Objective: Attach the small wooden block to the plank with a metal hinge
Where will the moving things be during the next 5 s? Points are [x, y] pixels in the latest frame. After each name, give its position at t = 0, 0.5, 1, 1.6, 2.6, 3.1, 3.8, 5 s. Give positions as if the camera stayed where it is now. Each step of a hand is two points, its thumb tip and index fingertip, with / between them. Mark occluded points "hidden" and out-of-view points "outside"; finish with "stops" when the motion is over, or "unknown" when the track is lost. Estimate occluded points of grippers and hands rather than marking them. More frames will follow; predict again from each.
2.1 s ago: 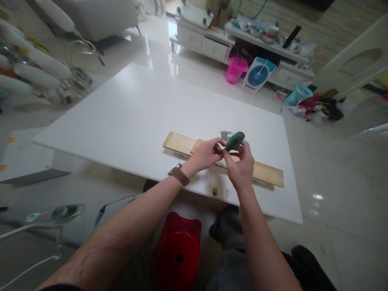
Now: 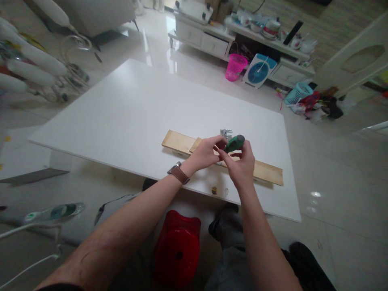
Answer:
left hand: [224, 155]/[227, 149] [224, 155]/[228, 148] [226, 150]/[231, 141] [226, 154]/[233, 145] [227, 151]/[231, 143] [227, 150]/[231, 141] [228, 152]/[232, 141] [231, 155]/[231, 146]
right hand: [220, 150]/[230, 143] [225, 150]/[234, 138] [226, 150]/[231, 142] [222, 153]/[225, 145] [222, 153]/[226, 142] [221, 155]/[223, 142] [219, 156]/[222, 144] [219, 155]/[222, 151]

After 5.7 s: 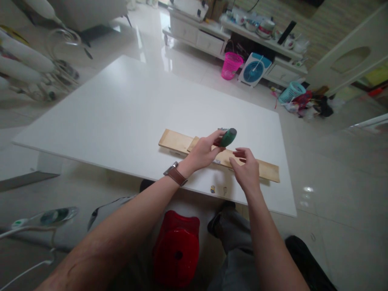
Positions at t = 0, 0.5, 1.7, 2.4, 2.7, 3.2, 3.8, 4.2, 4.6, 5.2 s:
green-handled screwdriver: [226, 140] [227, 144] [264, 178] [262, 170] [259, 165] [257, 163] [253, 161] [257, 161] [255, 161] [262, 163]
small metal screw: hidden hidden hidden [219, 173] [219, 167] [215, 168] [213, 167] [218, 168] [217, 170] [230, 174]
left hand: [224, 148]/[230, 137] [228, 155]/[227, 142] [223, 178]/[223, 179] [218, 179]/[223, 173] [218, 172]/[218, 175] [217, 171]/[211, 175] [215, 171]/[209, 176] [219, 170]/[213, 176] [220, 174]/[215, 177] [194, 155]/[201, 151]
right hand: [230, 157]/[234, 150] [244, 158]/[242, 154] [268, 176]/[269, 178] [270, 162]/[270, 170] [269, 156]/[269, 164] [268, 153]/[266, 163] [263, 152]/[262, 162] [269, 151]/[264, 159] [264, 150]/[261, 157] [275, 152]/[268, 158]

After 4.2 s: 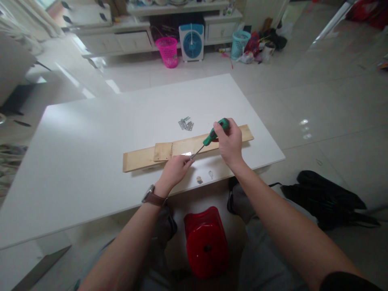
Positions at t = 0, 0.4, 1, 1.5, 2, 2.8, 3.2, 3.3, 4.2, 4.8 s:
green-handled screwdriver: [212, 136] [212, 136] [218, 135] [220, 135] [219, 134] [218, 138] [216, 135] [217, 135] [228, 129] [225, 129]
small wooden block: [163, 151] [163, 151] [165, 151] [168, 152] [177, 153] [167, 165] [173, 173] [174, 176] [189, 174] [189, 170]
small metal screw: [192, 159] [193, 161] [195, 162] [197, 161] [197, 158] [194, 166] [195, 161] [195, 159] [203, 154] [201, 153]
left hand: [193, 161]/[192, 169] [196, 164]/[194, 169] [165, 161]/[171, 153] [169, 159]/[172, 151] [180, 159]/[178, 155] [166, 150]/[181, 147] [174, 162]/[188, 157] [176, 166]/[189, 159] [188, 175]/[188, 165] [189, 171]/[184, 159]
right hand: [213, 121]/[218, 129] [211, 122]/[216, 128] [220, 118]/[223, 125] [223, 118]/[225, 125] [223, 116]/[224, 123] [221, 120]/[225, 128] [219, 118]/[222, 126] [219, 117]/[223, 125] [234, 110]/[236, 119] [232, 110]/[229, 116]

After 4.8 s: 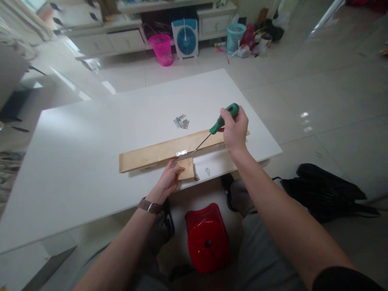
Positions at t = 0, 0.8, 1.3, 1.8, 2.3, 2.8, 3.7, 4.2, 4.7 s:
green-handled screwdriver: [218, 124] [213, 124] [212, 124] [213, 124] [212, 124] [206, 125] [196, 130] [187, 129] [181, 133]
small metal screw: [195, 150] [189, 152] [188, 152] [187, 153] [187, 151] [187, 153] [187, 154] stops
left hand: [185, 169]/[181, 157] [185, 170]/[181, 158] [185, 171]/[178, 160] [185, 168]/[179, 160] [186, 165]/[175, 159] [183, 160]/[180, 160] [183, 158]/[182, 159] stops
right hand: [223, 105]/[222, 111] [216, 105]/[217, 112] [215, 103]/[215, 109] [217, 105]/[217, 111] [215, 104]/[215, 109] [205, 108]/[210, 112] [187, 123]/[193, 118] [179, 134]/[180, 113] [184, 133]/[172, 118]

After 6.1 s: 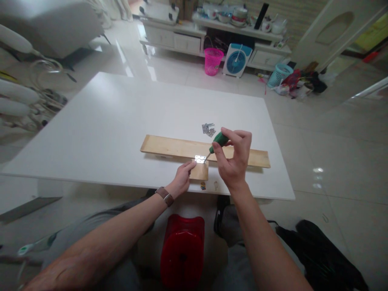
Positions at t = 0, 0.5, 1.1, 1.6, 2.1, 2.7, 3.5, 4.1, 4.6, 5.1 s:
right hand: [217, 144]/[219, 128] [220, 144]/[219, 127] [215, 145]/[213, 128] [208, 144]/[216, 130] [211, 145]/[218, 128] [217, 146]/[218, 128] [219, 145]/[214, 128] [213, 144]/[215, 133] [218, 145]/[213, 132] [214, 143]/[215, 134]

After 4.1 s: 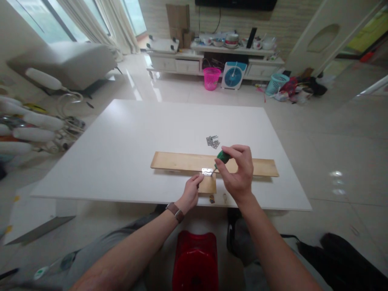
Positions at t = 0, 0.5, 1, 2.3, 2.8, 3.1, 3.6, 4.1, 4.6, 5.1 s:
right hand: [219, 158]/[220, 149] [223, 158]/[218, 148] [220, 157]/[220, 149] [225, 158]/[218, 146] [221, 158]/[220, 150] [225, 158]/[220, 146] [220, 158]/[220, 151] [223, 158]/[220, 149] [226, 159]/[219, 148] [226, 161]/[224, 151]

